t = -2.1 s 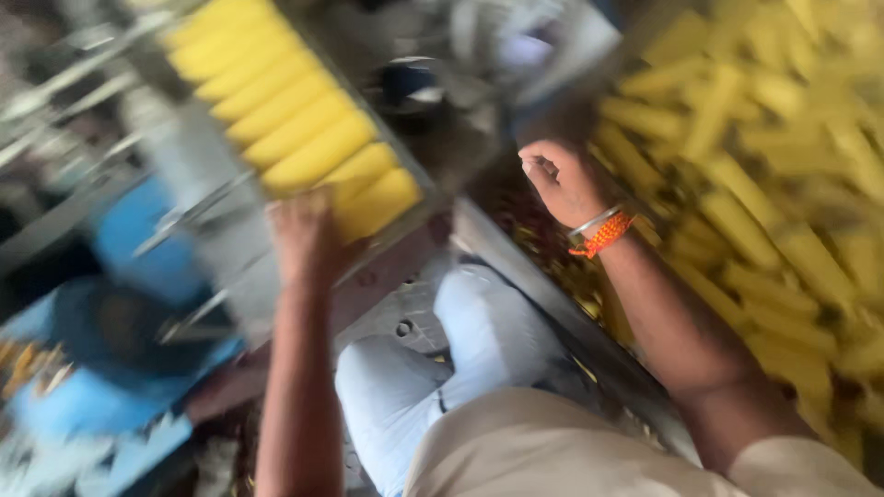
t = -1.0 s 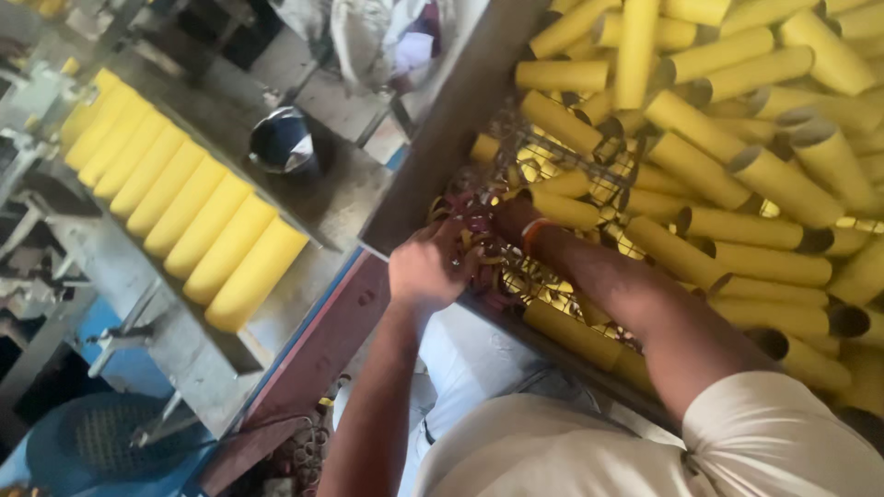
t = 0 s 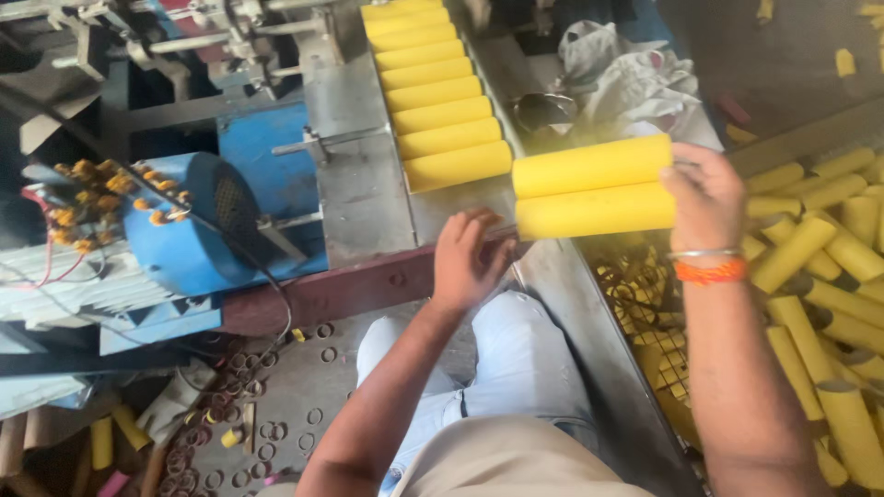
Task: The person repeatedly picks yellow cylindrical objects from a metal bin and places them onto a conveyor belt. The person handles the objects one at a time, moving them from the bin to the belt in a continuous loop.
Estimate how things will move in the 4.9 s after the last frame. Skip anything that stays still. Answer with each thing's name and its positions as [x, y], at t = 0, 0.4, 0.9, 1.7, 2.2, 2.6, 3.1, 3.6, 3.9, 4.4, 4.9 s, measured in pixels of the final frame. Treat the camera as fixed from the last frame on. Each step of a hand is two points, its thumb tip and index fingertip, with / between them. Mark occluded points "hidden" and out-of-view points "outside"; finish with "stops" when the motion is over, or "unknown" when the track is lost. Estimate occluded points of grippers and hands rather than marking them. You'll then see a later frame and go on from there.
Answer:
yellow tube: [591, 166] [503, 166] [472, 172] [446, 141] [446, 141] [446, 141] [446, 141] [446, 141] [446, 141] [446, 141] hidden
yellow tube: [595, 210] [510, 202] [483, 202] [455, 167] [455, 167] [455, 167] [455, 167] [455, 167] [455, 167] [455, 167] hidden
yellow tube: hidden hidden hidden hidden [701, 426] [723, 363] [586, 240] [469, 195] [458, 170] [457, 165] [458, 192]
yellow tube: hidden hidden hidden hidden [667, 452] [704, 396] [572, 306] [631, 115] [562, 77] [545, 73] [442, 133]
left hand: [512, 243]/[497, 217] [478, 229]/[450, 158] [470, 228]/[458, 166] [620, 313]/[627, 273] [643, 313]/[653, 280] [651, 317]/[656, 289] [581, 274]/[572, 197] [488, 211]/[494, 162] [482, 215]/[467, 164] [477, 195]/[454, 146] [471, 194]/[482, 160]
right hand: [664, 174]/[674, 148] [555, 159]/[557, 139] [660, 233]/[660, 225] [648, 407]/[646, 370] [712, 454]/[753, 452] [761, 396]/[776, 376] [630, 257]/[628, 236] [693, 97]/[707, 55] [583, 46]/[576, 33] [595, 45]/[594, 28] [585, 185]/[590, 174]

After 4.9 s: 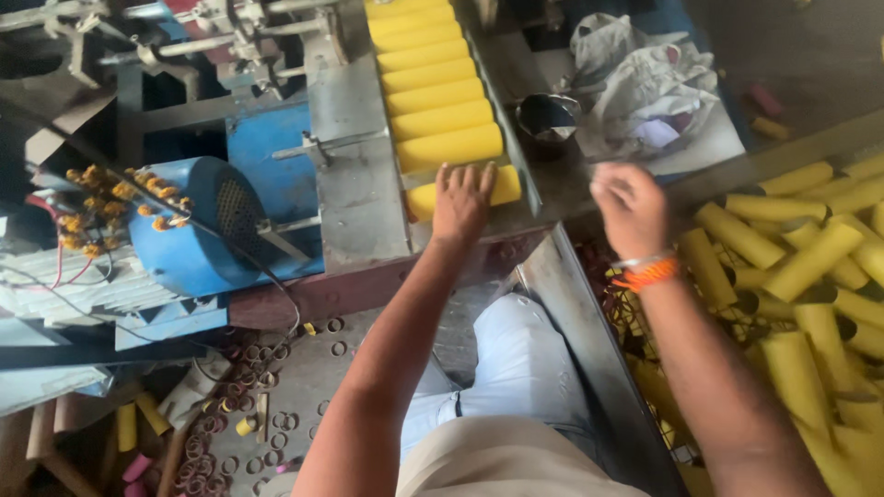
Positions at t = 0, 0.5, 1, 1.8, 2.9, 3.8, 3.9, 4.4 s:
yellow tube: [463, 193] [450, 158] [450, 158] [450, 158] hidden hidden hidden hidden
yellow tube: hidden [667, 294] [667, 294] [728, 214] [440, 131] stops
yellow tube: hidden [632, 358] [632, 358] [724, 265] [448, 160] stops
yellow tube: hidden hidden hidden hidden hidden [728, 447] [735, 453] [737, 264]
left hand: [477, 194]/[489, 159] [643, 270]/[646, 233] [632, 292]/[625, 268] [659, 287]/[651, 219] [629, 299]/[642, 244] [652, 326]/[658, 284] [641, 333]/[619, 308] [596, 280]/[569, 205]
right hand: [596, 190]/[602, 178] [676, 336]/[689, 324] [677, 317]/[681, 299] [807, 242]/[812, 219] [681, 383]/[679, 373] [696, 397]/[686, 396] [707, 402]/[699, 399] [832, 249]/[841, 230]

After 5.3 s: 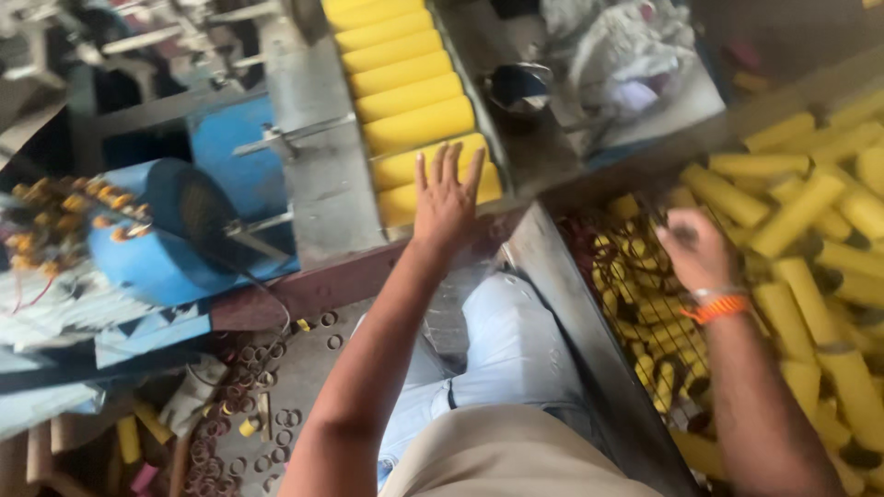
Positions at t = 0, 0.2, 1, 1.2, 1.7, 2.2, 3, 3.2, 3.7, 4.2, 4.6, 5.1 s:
yellow tube: [430, 162] [403, 109] [403, 109] [403, 109] [403, 109] [403, 109] hidden hidden hidden hidden hidden hidden
yellow tube: [439, 195] [416, 140] [416, 140] [416, 140] [416, 140] [416, 140] hidden hidden hidden hidden hidden hidden
yellow tube: hidden hidden hidden hidden hidden [494, 120] [392, 108] stops
yellow tube: hidden hidden hidden hidden hidden [503, 170] [412, 145] stops
yellow tube: hidden hidden hidden hidden hidden hidden hidden hidden hidden hidden [737, 148] [414, 142]
yellow tube: hidden hidden hidden hidden hidden hidden hidden hidden hidden hidden [709, 197] [427, 180]
left hand: [505, 217]/[479, 146] [612, 243]/[608, 181] [618, 272]/[612, 241] [630, 278]/[621, 227] [639, 270]/[634, 235] [556, 200]/[521, 82] [598, 248]/[589, 182] [623, 277]/[629, 222] [607, 277]/[604, 240] [629, 277]/[621, 237] [614, 255]/[603, 182] [459, 198]/[443, 98]
right hand: [651, 234]/[660, 220] [690, 333]/[702, 313] [755, 280]/[784, 260] [751, 288]/[746, 263] [793, 292]/[788, 271] [569, 116]/[573, 85] [669, 329]/[681, 326] [679, 337]/[684, 326] [683, 294]/[680, 286] [732, 328]/[719, 317] [829, 197]/[819, 181] [457, 122]/[471, 127]

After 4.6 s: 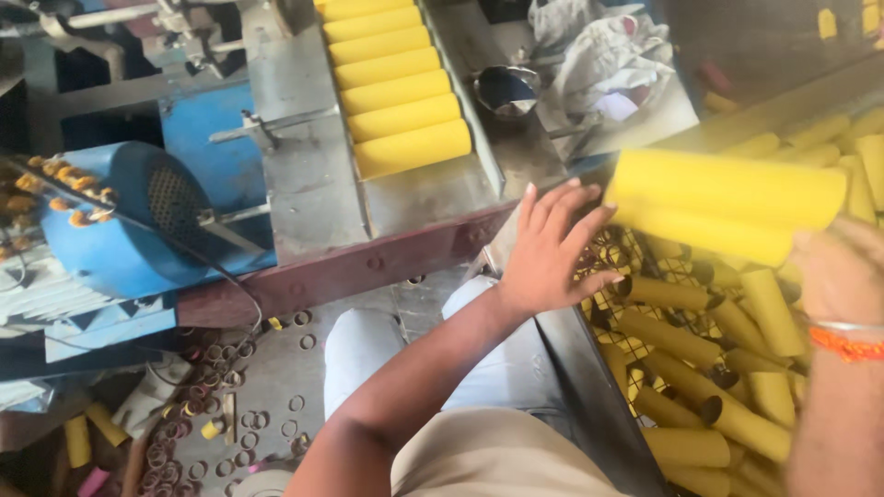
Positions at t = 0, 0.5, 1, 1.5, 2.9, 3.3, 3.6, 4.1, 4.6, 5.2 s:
yellow tube: [728, 188] [423, 156] [413, 149] [397, 119] [397, 119] [397, 119] hidden hidden hidden hidden
yellow tube: [702, 229] [435, 194] [417, 185] [408, 149] [408, 149] [408, 149] hidden hidden hidden hidden
yellow tube: hidden hidden hidden hidden [494, 155] [416, 165] [418, 163] [393, 124] stops
yellow tube: hidden hidden hidden hidden [506, 200] [425, 199] [427, 199] [402, 154] stops
left hand: [617, 276]/[613, 207] [466, 213]/[462, 118] [526, 214]/[514, 138] [615, 297]/[606, 251] [534, 245]/[511, 153] [461, 220]/[443, 131] [503, 216]/[487, 135] [599, 276]/[601, 222] [603, 271]/[599, 236] [591, 253]/[583, 162]
right hand: [805, 237]/[796, 222] [471, 141]/[483, 147] [688, 276]/[694, 273] [608, 343]/[612, 336] [567, 154]/[566, 123] [482, 184]/[485, 170] [646, 277]/[649, 267] [639, 328]/[646, 299] [643, 316]/[636, 302] [738, 175]/[736, 159]

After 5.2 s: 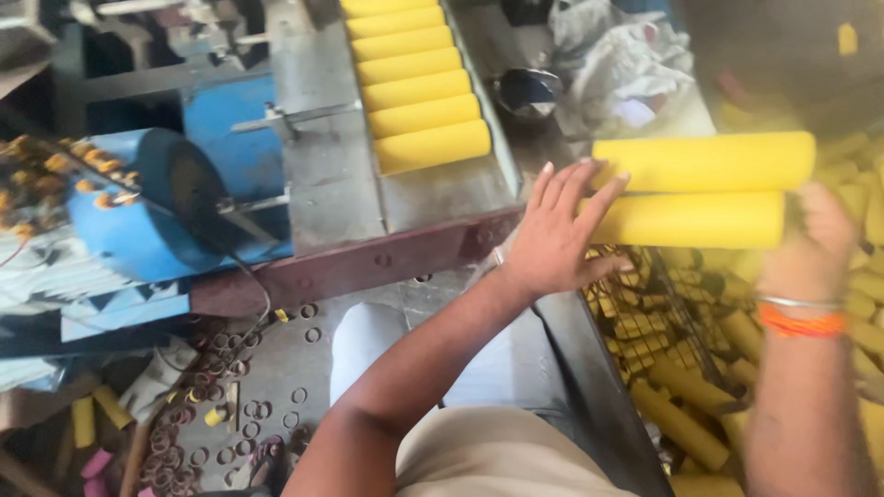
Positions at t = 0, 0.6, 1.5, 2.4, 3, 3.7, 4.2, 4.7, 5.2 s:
yellow tube: [703, 163] [488, 157] [428, 100] [428, 100] [428, 100] [428, 100] hidden hidden hidden
yellow tube: [687, 221] [490, 202] [436, 131] [436, 131] [436, 131] [436, 131] hidden hidden hidden
yellow tube: hidden hidden hidden hidden [560, 139] [476, 132] [440, 136] [415, 109] [415, 109]
yellow tube: hidden hidden hidden hidden [558, 190] [475, 174] [442, 170] [422, 141] [422, 141]
left hand: [618, 264]/[619, 176] [510, 218]/[517, 132] [621, 300]/[630, 249] [624, 299]/[623, 255] [557, 238]/[553, 174] [526, 193]/[504, 103] [519, 196]/[498, 124] [611, 304]/[602, 273] [602, 314]/[595, 283]
right hand: [767, 198]/[765, 183] [548, 168]/[543, 153] [628, 360]/[636, 341] [674, 334]/[665, 331] [665, 130]/[668, 100] [548, 122]/[552, 95] [617, 172]/[618, 168] [625, 310]/[625, 309] [634, 336]/[633, 335]

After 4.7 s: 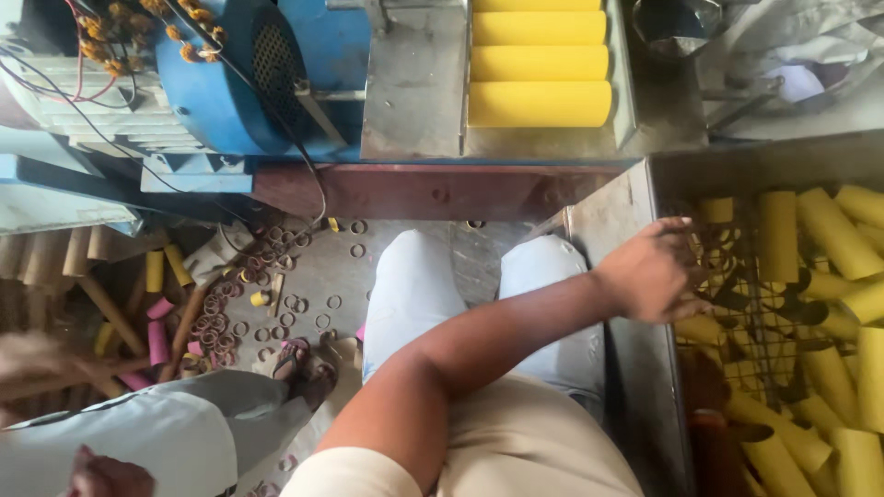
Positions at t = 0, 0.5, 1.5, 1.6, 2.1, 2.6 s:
yellow tube: hidden hidden [777, 190] [753, 185] [592, 90] [532, 77]
yellow tube: hidden hidden [762, 247] [746, 241] [588, 141] [534, 120]
left hand: [703, 311]/[699, 276] [690, 319]/[689, 284] [642, 332]/[659, 310] [624, 315]/[637, 294] [635, 189]/[634, 70] [647, 266]/[654, 238]
right hand: [696, 321]/[695, 320] [695, 350]/[694, 349] outside [861, 207]/[872, 185] [675, 94]/[681, 67] [748, 274]/[761, 250]

